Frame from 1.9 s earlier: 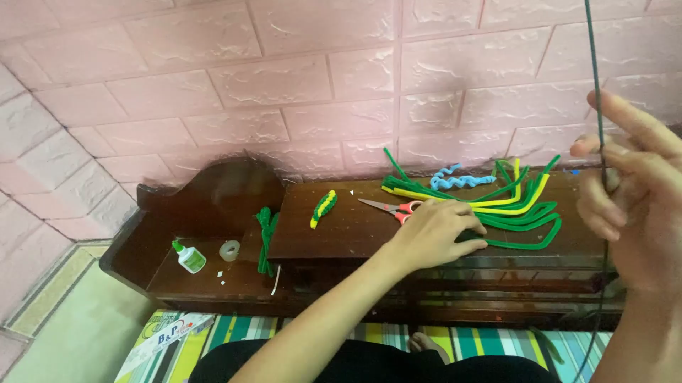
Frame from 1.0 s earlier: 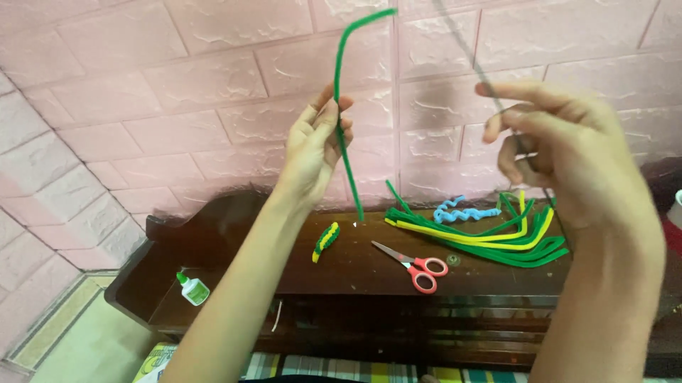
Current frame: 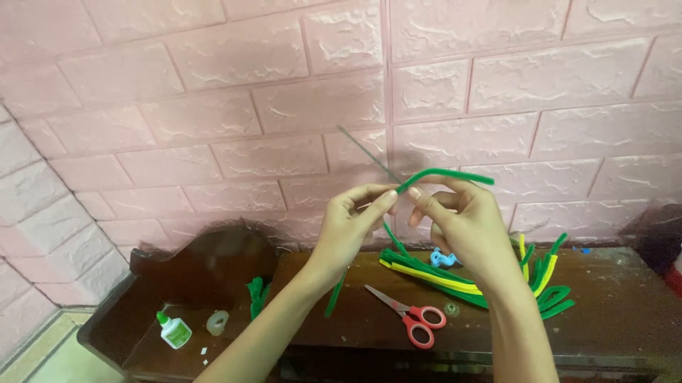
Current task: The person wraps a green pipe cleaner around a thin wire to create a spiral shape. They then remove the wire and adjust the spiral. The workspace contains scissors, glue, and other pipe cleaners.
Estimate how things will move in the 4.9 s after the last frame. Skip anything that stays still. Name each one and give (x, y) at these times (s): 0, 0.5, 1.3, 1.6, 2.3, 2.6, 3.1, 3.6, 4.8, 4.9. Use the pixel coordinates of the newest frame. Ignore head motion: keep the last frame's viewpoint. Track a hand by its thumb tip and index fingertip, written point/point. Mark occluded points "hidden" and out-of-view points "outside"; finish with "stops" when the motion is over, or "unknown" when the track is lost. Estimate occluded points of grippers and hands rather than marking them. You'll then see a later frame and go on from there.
green pipe cleaner: (401, 189) (400, 224) (344, 300) (317, 291) (317, 291) (338, 208) (237, 215) (272, 236) (325, 219) (323, 214)
thin dark green wire: (396, 179) (429, 161) (334, 211) (331, 216) (449, 262) (445, 239) (435, 239) (436, 210) (444, 203) (440, 196)
left hand: (394, 192)/(401, 188) (394, 236)/(399, 231) (352, 219)/(373, 212) (350, 227)/(356, 233) (339, 228)/(346, 220) (324, 221)/(332, 215) (317, 230)/(322, 229) (308, 240)/(310, 250) (317, 228)/(320, 217) (313, 220)/(315, 215)
right hand: (413, 195)/(411, 182) (441, 178)/(438, 167) (363, 227)/(347, 221) (352, 226)/(344, 228) (359, 220)/(355, 215) (356, 217)/(355, 218) (345, 240)/(336, 245) (325, 227)/(320, 230) (352, 208)/(348, 212) (352, 212)/(348, 214)

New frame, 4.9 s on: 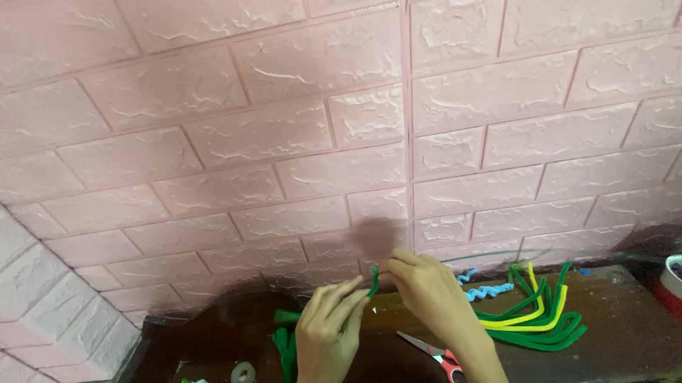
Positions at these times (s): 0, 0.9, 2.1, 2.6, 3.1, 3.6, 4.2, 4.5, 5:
green pipe cleaner: (373, 289) (361, 294) (361, 295) (355, 292) (325, 310) (359, 309) (354, 306) (347, 305) (350, 311)
thin dark green wire: (474, 255) (446, 232) (458, 241) (448, 239) (439, 236) (445, 242) (453, 243) (446, 239) (443, 239)
left hand: (364, 296)/(366, 291) (359, 294)/(369, 295) (353, 301)/(354, 296) (344, 289)/(343, 290) (352, 295)/(355, 295) (364, 324)/(371, 323) (346, 321)/(346, 310) (335, 315)/(333, 302) (349, 308)/(352, 299)
right hand: (390, 274)/(386, 276) (382, 282)/(365, 291) (387, 269)/(373, 271) (388, 285)/(367, 285) (389, 287)/(363, 290) (380, 281)/(364, 287) (387, 275)/(371, 279) (385, 280)/(368, 288) (382, 289)/(364, 299)

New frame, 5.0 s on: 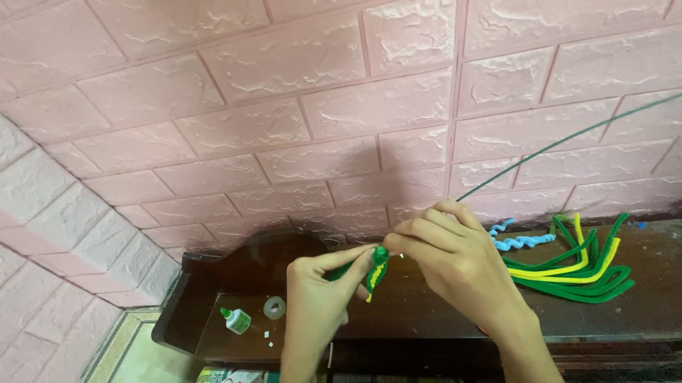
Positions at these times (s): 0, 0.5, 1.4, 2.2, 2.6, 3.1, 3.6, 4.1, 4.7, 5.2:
green pipe cleaner: (375, 256) (385, 257) (378, 250) (378, 257) (382, 252) (379, 239) (383, 239) (378, 250) (378, 265) (373, 255)
thin dark green wire: (486, 183) (502, 184) (495, 182) (485, 178) (498, 182) (502, 189) (508, 189) (491, 185) (478, 184) (496, 190)
left hand: (374, 253)/(377, 245) (390, 278)/(399, 269) (361, 255)/(360, 246) (371, 256)/(376, 248) (381, 269)/(387, 263) (370, 255)/(367, 249) (371, 254)/(373, 251) (366, 249)/(366, 249) (371, 264)/(377, 263) (372, 275)/(383, 268)
right hand: (411, 235)/(391, 244) (417, 225)/(402, 237) (423, 225)/(402, 233) (414, 229)/(394, 244) (423, 222)/(404, 234) (417, 214)/(403, 218) (419, 217)/(406, 220) (427, 229)/(403, 236) (409, 234)/(392, 246) (407, 228)/(398, 238)

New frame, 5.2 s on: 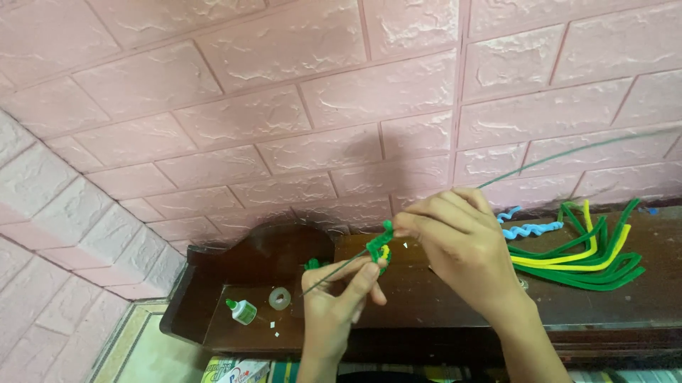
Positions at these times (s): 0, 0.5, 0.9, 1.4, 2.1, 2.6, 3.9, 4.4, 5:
green pipe cleaner: (375, 246) (383, 227) (387, 231) (380, 243) (378, 248) (382, 229) (383, 245) (398, 200) (393, 222)
thin dark green wire: (501, 178) (514, 183) (515, 174) (499, 169) (495, 173) (516, 179) (494, 162) (541, 185) (523, 174)
left hand: (374, 266)/(386, 259) (372, 248)/(372, 235) (373, 248)/(369, 238) (367, 246)/(367, 236) (377, 270)/(389, 272) (374, 254)/(369, 246) (370, 244)/(375, 240) (382, 239)/(384, 217) (375, 237)/(373, 228)
right hand: (410, 218)/(400, 229) (419, 207)/(409, 209) (426, 210)/(408, 212) (426, 215)/(405, 223) (415, 216)/(402, 229) (429, 207)/(412, 212) (425, 215)/(407, 220) (442, 189)/(432, 191) (438, 199)/(420, 198)

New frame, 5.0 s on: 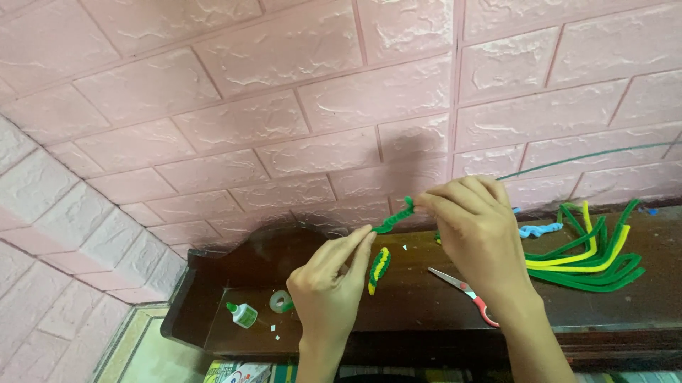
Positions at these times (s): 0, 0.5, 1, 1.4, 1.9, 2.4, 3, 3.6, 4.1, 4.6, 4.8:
green pipe cleaner: (389, 222) (382, 236) (380, 247) (382, 223) (390, 223) (375, 239) (373, 256) (378, 224) (381, 230) (378, 243) (378, 249)
thin dark green wire: (517, 173) (500, 173) (497, 172) (525, 180) (529, 179) (508, 182) (486, 174) (511, 183) (519, 182) (503, 175) (497, 170)
left hand: (371, 237)/(369, 228) (364, 234)/(365, 228) (361, 258)/(371, 258) (362, 259)/(371, 239) (368, 251)/(366, 242) (355, 240)/(353, 234) (363, 271)/(373, 272) (359, 257)/(360, 245) (355, 249)/(352, 242) (361, 247)/(358, 236) (364, 256)/(370, 252)
right hand: (433, 199)/(415, 198) (434, 211)/(405, 213) (419, 217)/(405, 228) (433, 201)/(417, 206) (438, 202)/(422, 204) (421, 215)/(405, 218) (409, 225)/(395, 233) (427, 206)/(405, 205) (429, 204)/(414, 209) (421, 214)/(407, 216) (421, 219)/(403, 225)

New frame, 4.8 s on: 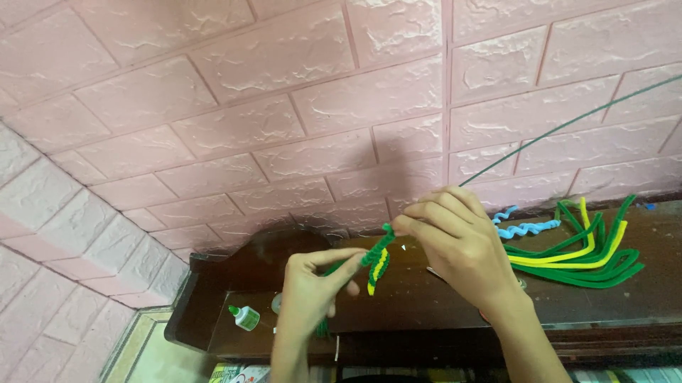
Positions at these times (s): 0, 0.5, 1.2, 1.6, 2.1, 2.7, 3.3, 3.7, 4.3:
green pipe cleaner: (375, 249) (373, 225) (375, 226) (374, 223) (395, 224) (392, 222) (392, 225) (395, 227) (392, 221)
thin dark green wire: (488, 168) (515, 180) (515, 181) (500, 171) (497, 192) (486, 189) (492, 197) (488, 198) (495, 204)
left hand: (361, 256)/(367, 251) (357, 257)/(364, 241) (345, 258)/(350, 246) (350, 228)/(351, 222) (379, 228)/(378, 222) (372, 226)/(373, 220) (372, 226)/(373, 221) (374, 231)/(381, 229) (370, 222)/(376, 224)
right hand: (415, 218)/(397, 225) (423, 203)/(409, 205) (424, 205)/(409, 205) (425, 199)/(407, 205) (431, 210)/(420, 210) (415, 210)/(414, 211) (410, 219)/(411, 218) (417, 218)/(417, 218) (420, 214)/(416, 213)

